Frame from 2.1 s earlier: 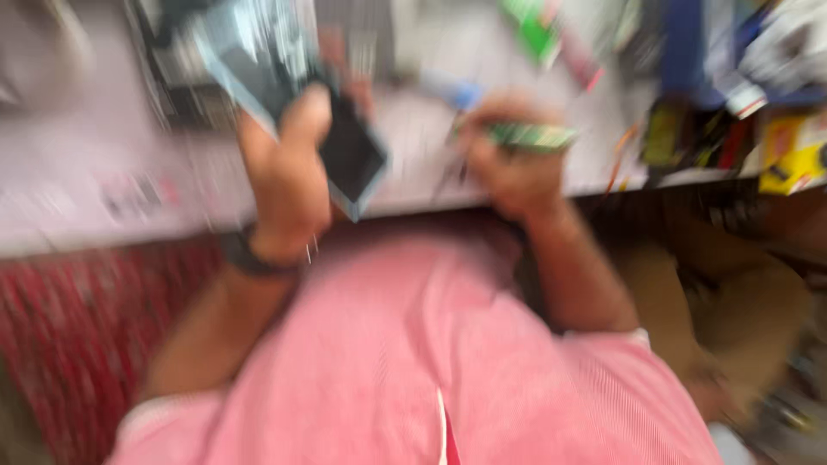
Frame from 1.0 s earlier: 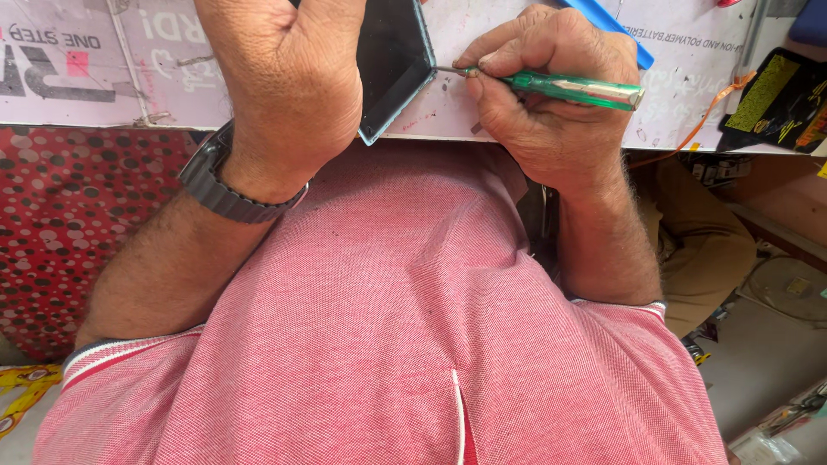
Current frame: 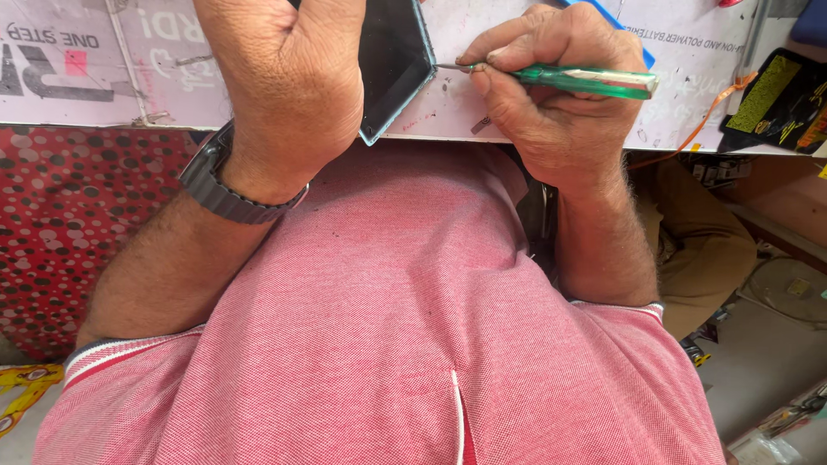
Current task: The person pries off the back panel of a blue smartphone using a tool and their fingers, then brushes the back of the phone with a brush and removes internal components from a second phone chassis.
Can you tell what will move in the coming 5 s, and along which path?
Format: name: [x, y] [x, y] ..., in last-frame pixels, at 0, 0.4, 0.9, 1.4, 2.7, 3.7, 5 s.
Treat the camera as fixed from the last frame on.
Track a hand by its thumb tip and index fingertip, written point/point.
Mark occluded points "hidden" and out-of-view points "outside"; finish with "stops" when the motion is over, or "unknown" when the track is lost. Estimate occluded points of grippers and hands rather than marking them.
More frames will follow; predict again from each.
blue smartphone: [389, 54] [391, 55] [392, 57] [392, 54] [391, 57] [396, 55] [367, 21]
green-handled screwdriver: [556, 78] [553, 83] [555, 84] [551, 83] [550, 79] [555, 82] [688, 97]
left hand: outside/[320, 31] outside/[319, 29] outside/[321, 30] outside/[320, 32] outside/[320, 26] outside/[321, 12] outside
right hand: [478, 65]/[510, 61] [476, 71]/[506, 68] [476, 74]/[505, 72] [478, 70]/[510, 66] [475, 65]/[506, 61] [480, 70]/[510, 66] [591, 80]/[589, 73]

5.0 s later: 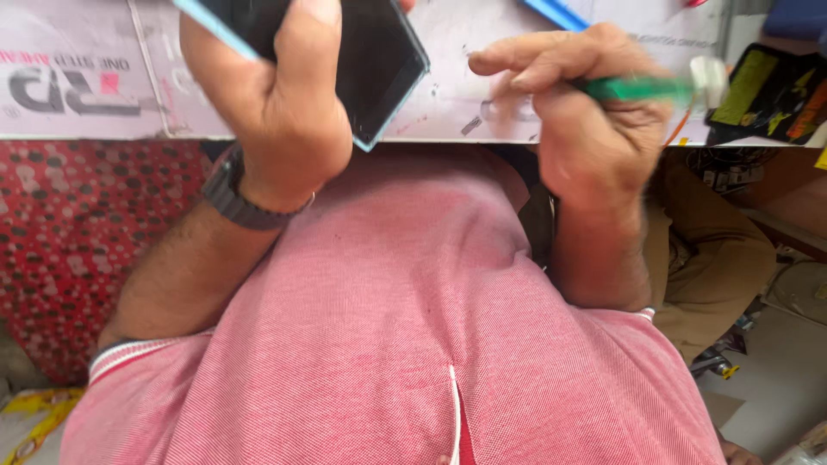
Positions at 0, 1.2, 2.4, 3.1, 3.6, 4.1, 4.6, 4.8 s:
blue smartphone: [339, 45] [270, 49] [296, 44] [335, 121] [301, 72] [264, 35] [240, 19] [242, 23]
green-handled screwdriver: [620, 88] [535, 101] [523, 38] [522, 46] [527, 47] [529, 41] [520, 63] [532, 36]
left hand: [318, 6]/[332, 8] [341, 52]/outside [377, 67]/outside [419, 121]/[378, 32] [387, 89]/outside [324, 49]/outside [293, 30]/outside [289, 31]/outside
right hand: [537, 81]/[533, 75] [496, 81]/[500, 115] [472, 84]/[457, 86] [463, 91]/[457, 90] [468, 86]/[453, 93] [463, 65]/[450, 77] [484, 45]/[476, 82] [476, 43]/[460, 79]

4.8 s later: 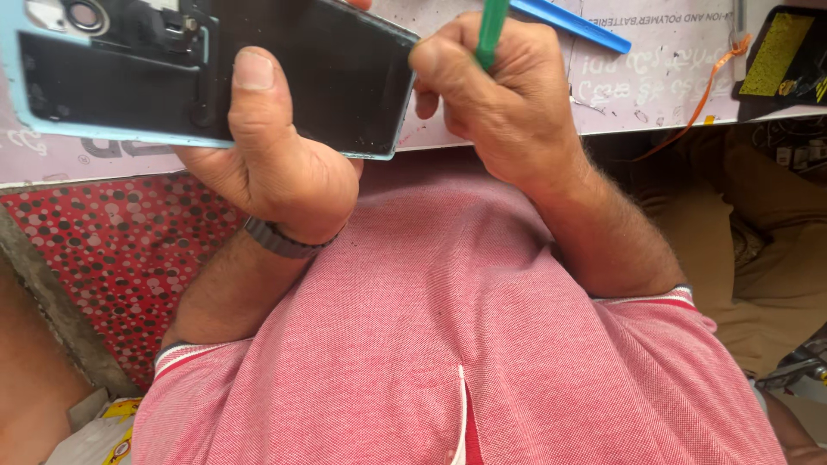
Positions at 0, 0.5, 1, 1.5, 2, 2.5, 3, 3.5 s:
green-handled screwdriver: [491, 35] [480, 41] [469, 48] [478, 44] [466, 50] [470, 56] [478, 33] [503, 29]
left hand: [260, 69]/[219, 21] [244, 57]/[202, 21] [251, 58]/[207, 23] [250, 57]/[211, 22] [250, 64]/[206, 27] [252, 61]/[216, 25] [261, 60]/[243, 25] [255, 50]/outside
right hand: [436, 51]/[430, 86] [429, 74]/[424, 86] [417, 90]/[430, 104] [433, 86]/[420, 91] [422, 95]/[423, 105] [418, 104]/[420, 119] [428, 56]/[415, 74] [429, 63]/[429, 67]

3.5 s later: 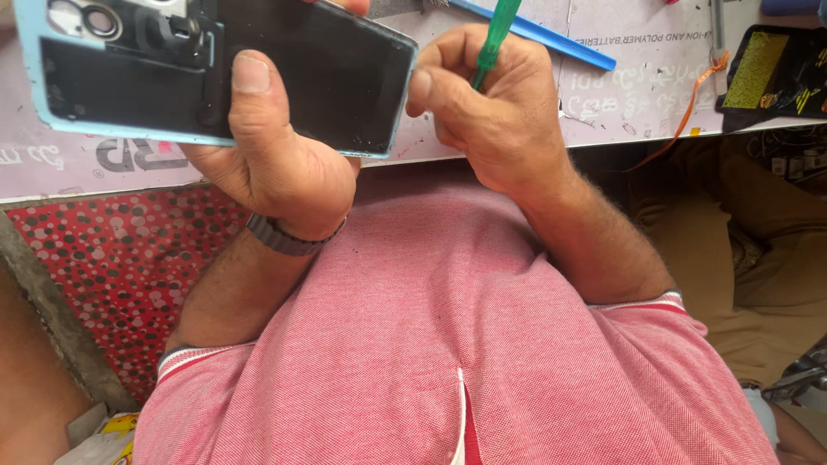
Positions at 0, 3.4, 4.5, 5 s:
blue smartphone: [226, 70] [382, 92] hidden [394, 99]
green-handled screwdriver: [494, 41] [491, 73] [476, 170] [463, 188]
left hand: [259, 62]/[238, 11] [374, 74]/[328, 29] unknown
right hand: [424, 74]/[424, 77] [484, 24]/[466, 8] [434, 156]/[431, 148] [420, 173]/[418, 168]

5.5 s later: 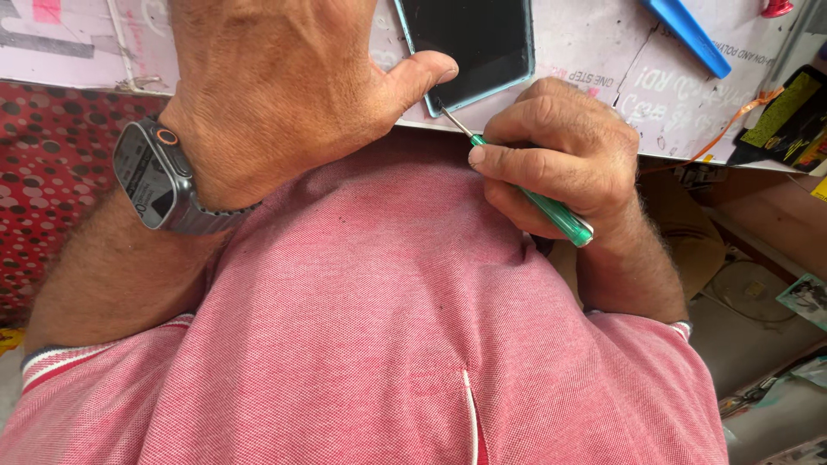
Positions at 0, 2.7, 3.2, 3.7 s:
green-handled screwdriver: [527, 185] [543, 183] stops
right hand: [477, 170]/[477, 155] [483, 154]/[497, 148] [478, 154]/[493, 150] [485, 153]/[500, 151]

